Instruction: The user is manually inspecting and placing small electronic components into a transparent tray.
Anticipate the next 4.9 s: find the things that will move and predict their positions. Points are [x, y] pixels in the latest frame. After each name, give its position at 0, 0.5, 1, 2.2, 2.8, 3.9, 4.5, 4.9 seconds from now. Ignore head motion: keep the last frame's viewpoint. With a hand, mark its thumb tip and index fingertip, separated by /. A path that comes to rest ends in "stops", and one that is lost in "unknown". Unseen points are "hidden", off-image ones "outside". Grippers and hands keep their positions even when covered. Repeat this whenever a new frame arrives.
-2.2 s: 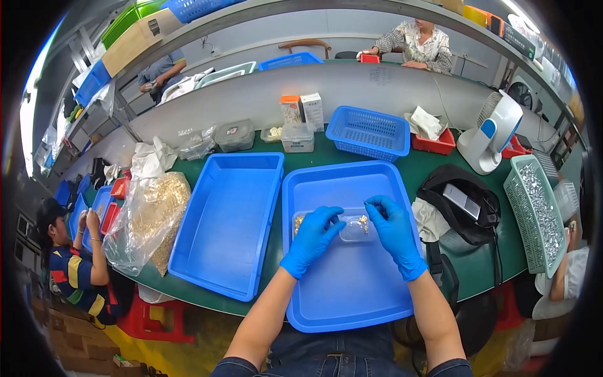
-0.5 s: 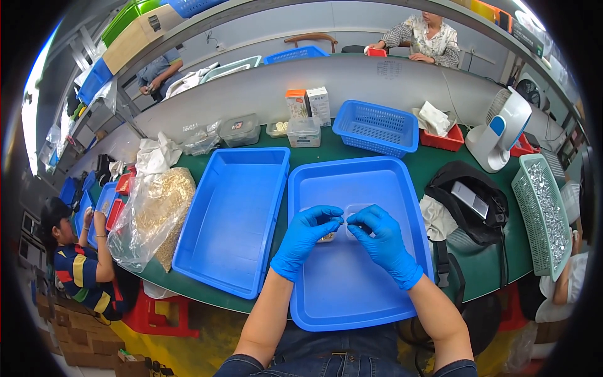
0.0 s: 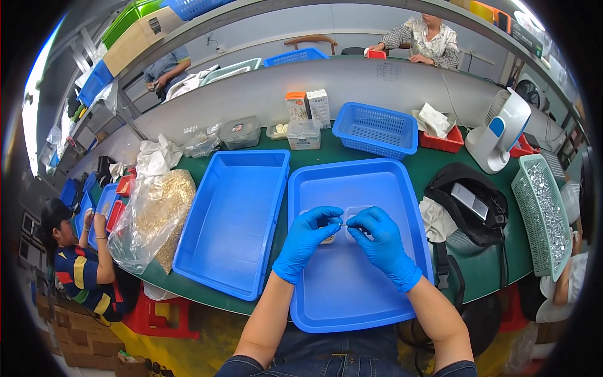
small clear plastic tub: [359, 221] [359, 221] [359, 221] [359, 221] [359, 221] [369, 205] [363, 209] [353, 212]
thin black pick tool: [358, 228] [353, 226] [359, 223] [349, 223] [364, 224] [373, 223] [383, 204] [378, 204]
left hand: [338, 228]/[340, 213] [336, 225]/[337, 210] [343, 225]/[347, 212] [339, 219]/[347, 199] [337, 219]/[340, 206] [321, 232]/[319, 227] stops
right hand: [350, 231]/[352, 225] [346, 229]/[349, 221] [355, 226]/[355, 223] [352, 225]/[350, 221] [359, 225]/[362, 225] [370, 226]/[375, 228] [381, 206]/[383, 201] [374, 206]/[376, 202]

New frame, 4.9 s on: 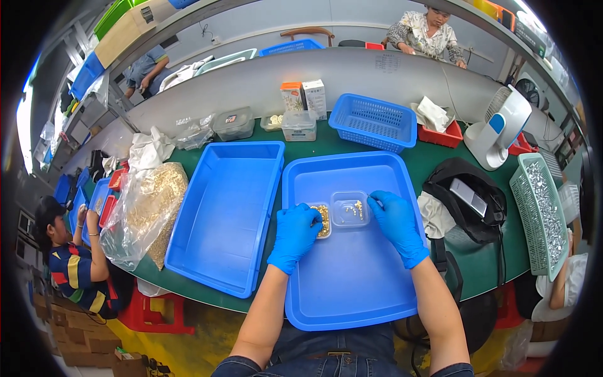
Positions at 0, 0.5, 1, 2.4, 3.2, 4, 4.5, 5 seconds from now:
thin black pick tool: [375, 199] [343, 220] [343, 219] [341, 221] [343, 216] [343, 214] [344, 214] [360, 204]
left hand: [318, 225]/[318, 220] [322, 216]/[326, 210] [326, 220]/[329, 212] [333, 224]/[334, 202] [326, 208]/[337, 188] [332, 211]/[328, 195] [331, 210]/[330, 196] [323, 217]/[319, 207]
right hand: [371, 201]/[372, 196] [345, 226]/[344, 217] [345, 225]/[345, 217] [346, 225]/[346, 217] [347, 224]/[343, 215] [348, 221]/[348, 213] [349, 218]/[350, 215] [360, 210]/[359, 206]

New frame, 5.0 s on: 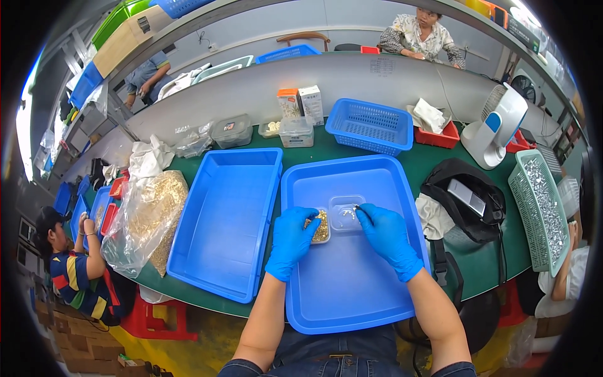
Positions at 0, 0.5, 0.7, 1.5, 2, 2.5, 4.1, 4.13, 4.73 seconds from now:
thin black pick tool: [359, 208] [347, 218] [338, 225] [343, 219] [342, 221] [349, 215] [338, 239] [338, 239] [351, 224]
tiny gold component: hidden hidden hidden [333, 219] [330, 218] [336, 212] [330, 236] [330, 236] hidden
left hand: [322, 222]/[319, 212] [312, 220]/[312, 215] [315, 217]/[317, 213] [325, 220]/[327, 215] [325, 220]/[324, 211] [330, 221]/[330, 211] stops
right hand: [358, 214]/[358, 209] [351, 222]/[347, 215] [344, 229]/[340, 220] [349, 224]/[348, 216] [346, 225]/[345, 220] [350, 221]/[353, 217] [354, 227]/[353, 222] [353, 228]/[352, 223] [350, 231]/[351, 225]

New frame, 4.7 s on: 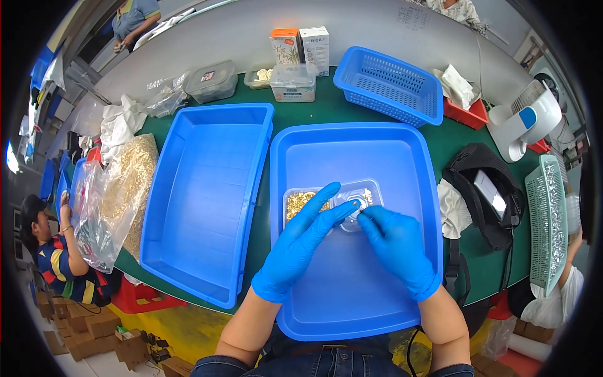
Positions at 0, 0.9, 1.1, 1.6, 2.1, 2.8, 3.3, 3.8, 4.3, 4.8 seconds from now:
thin black pick tool: [361, 213] [366, 215] [383, 204] [370, 205] [364, 209] [355, 214] [354, 215] [360, 211] [362, 210] [355, 213]
left hand: [331, 210]/[338, 192] [332, 215]/[338, 200] [315, 218]/[317, 206] [313, 218]/[311, 208] [317, 201]/[315, 197] [328, 210]/[330, 189] [332, 214]/[334, 191] [338, 208]/[340, 190] [342, 209]/[347, 202] [338, 213]/[342, 206]
right hand: [359, 223]/[361, 214] [364, 220]/[366, 213] [381, 211]/[382, 204] [370, 214]/[372, 206] [367, 217]/[364, 206] [359, 221]/[360, 212] [358, 220]/[359, 214] [362, 218]/[363, 211] [363, 216]/[363, 210] [356, 218]/[359, 211]

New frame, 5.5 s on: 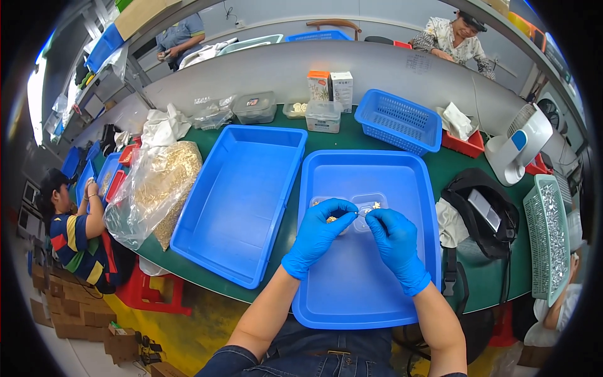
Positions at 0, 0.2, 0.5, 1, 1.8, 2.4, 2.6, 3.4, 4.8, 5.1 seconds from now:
left hand: [353, 216]/[356, 209] [353, 217]/[356, 210] [353, 218]/[356, 211] [355, 219]/[359, 213] [341, 199]/[352, 186] [346, 204]/[347, 190] [349, 208]/[347, 193] [348, 207]/[344, 190] [339, 211]/[342, 205] [345, 212]/[349, 206]
right hand: [367, 220]/[371, 217] [366, 222]/[370, 217] [367, 223]/[370, 216] [366, 222]/[369, 217] [365, 221]/[361, 217] [371, 217]/[371, 213] [371, 219]/[371, 215] [372, 221]/[373, 218] [361, 224]/[359, 216] [362, 223]/[361, 214]

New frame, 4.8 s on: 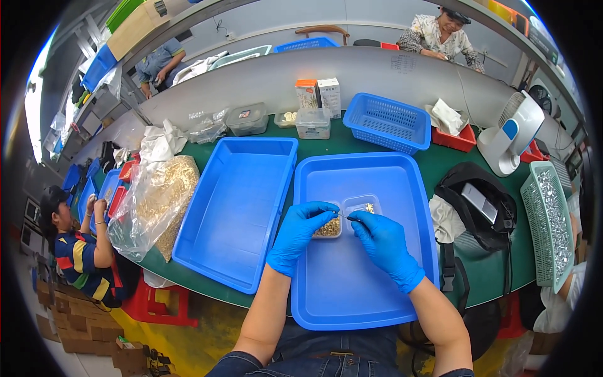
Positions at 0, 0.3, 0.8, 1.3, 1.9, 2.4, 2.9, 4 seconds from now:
left hand: [332, 215]/[335, 209] [337, 216]/[341, 209] [337, 216]/[341, 209] [339, 217]/[343, 210] [339, 217]/[342, 212] [340, 218]/[343, 213] stops

